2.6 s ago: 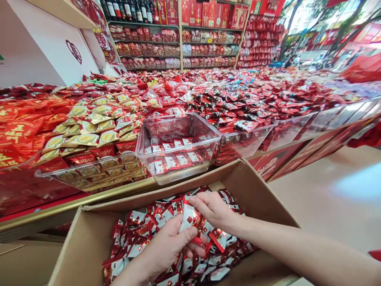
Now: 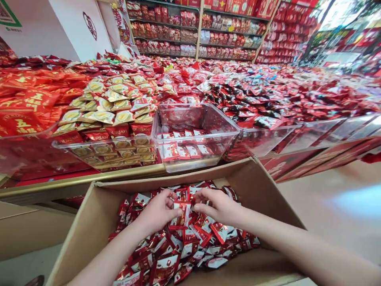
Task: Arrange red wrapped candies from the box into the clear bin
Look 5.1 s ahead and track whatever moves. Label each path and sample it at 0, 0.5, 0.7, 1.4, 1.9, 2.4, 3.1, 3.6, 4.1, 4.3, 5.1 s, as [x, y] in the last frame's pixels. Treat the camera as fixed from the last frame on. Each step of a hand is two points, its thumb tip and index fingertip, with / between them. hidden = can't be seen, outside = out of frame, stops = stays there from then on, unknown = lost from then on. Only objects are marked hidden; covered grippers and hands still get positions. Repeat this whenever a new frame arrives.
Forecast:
red and white wrapped candy: [182, 213] [194, 200] [195, 196] [191, 199] [190, 193] [184, 117] [178, 136] [181, 135] hidden hidden hidden
red and white wrapped candy: hidden hidden hidden hidden hidden hidden hidden hidden [182, 198] [182, 198] [192, 201]
left hand: [181, 213]/[178, 203] [197, 205]/[193, 201] [196, 204]/[193, 199] [203, 209]/[197, 206] [202, 209]/[197, 207] [200, 214]/[199, 212] [196, 224]/[198, 219] [186, 228]/[189, 224] [164, 213]/[164, 199] [171, 206]/[169, 201] [188, 191]/[186, 197]
right hand: [194, 208]/[196, 209] [196, 189]/[203, 201] [194, 196]/[193, 196] [198, 185]/[207, 199] [202, 188]/[205, 197] [190, 111]/[195, 112] [182, 146]/[185, 143] [184, 144]/[187, 140] [169, 122]/[171, 125] [197, 205]/[198, 206] [193, 188]/[202, 199]

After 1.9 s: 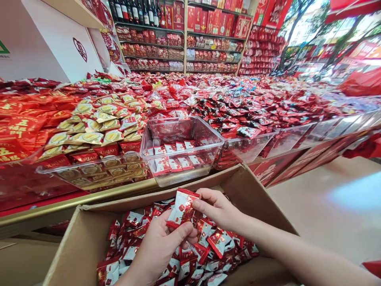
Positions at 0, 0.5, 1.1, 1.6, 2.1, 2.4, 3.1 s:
red and white wrapped candy: [183, 208] [173, 133] [170, 150] [173, 149] hidden hidden hidden
red and white wrapped candy: hidden hidden hidden hidden [178, 213] [178, 213] [187, 216]
left hand: [195, 224]/[191, 223] [193, 230]/[193, 227] [190, 241]/[193, 236] [182, 247]/[185, 241] [159, 232]/[160, 215] [167, 223]/[165, 218] [181, 206]/[180, 213]
right hand: [193, 203]/[198, 211] [179, 127]/[183, 128] [175, 159]/[177, 156] [176, 157]/[178, 154] [155, 144]/[159, 146] [192, 220]/[193, 220] [186, 202]/[196, 213]

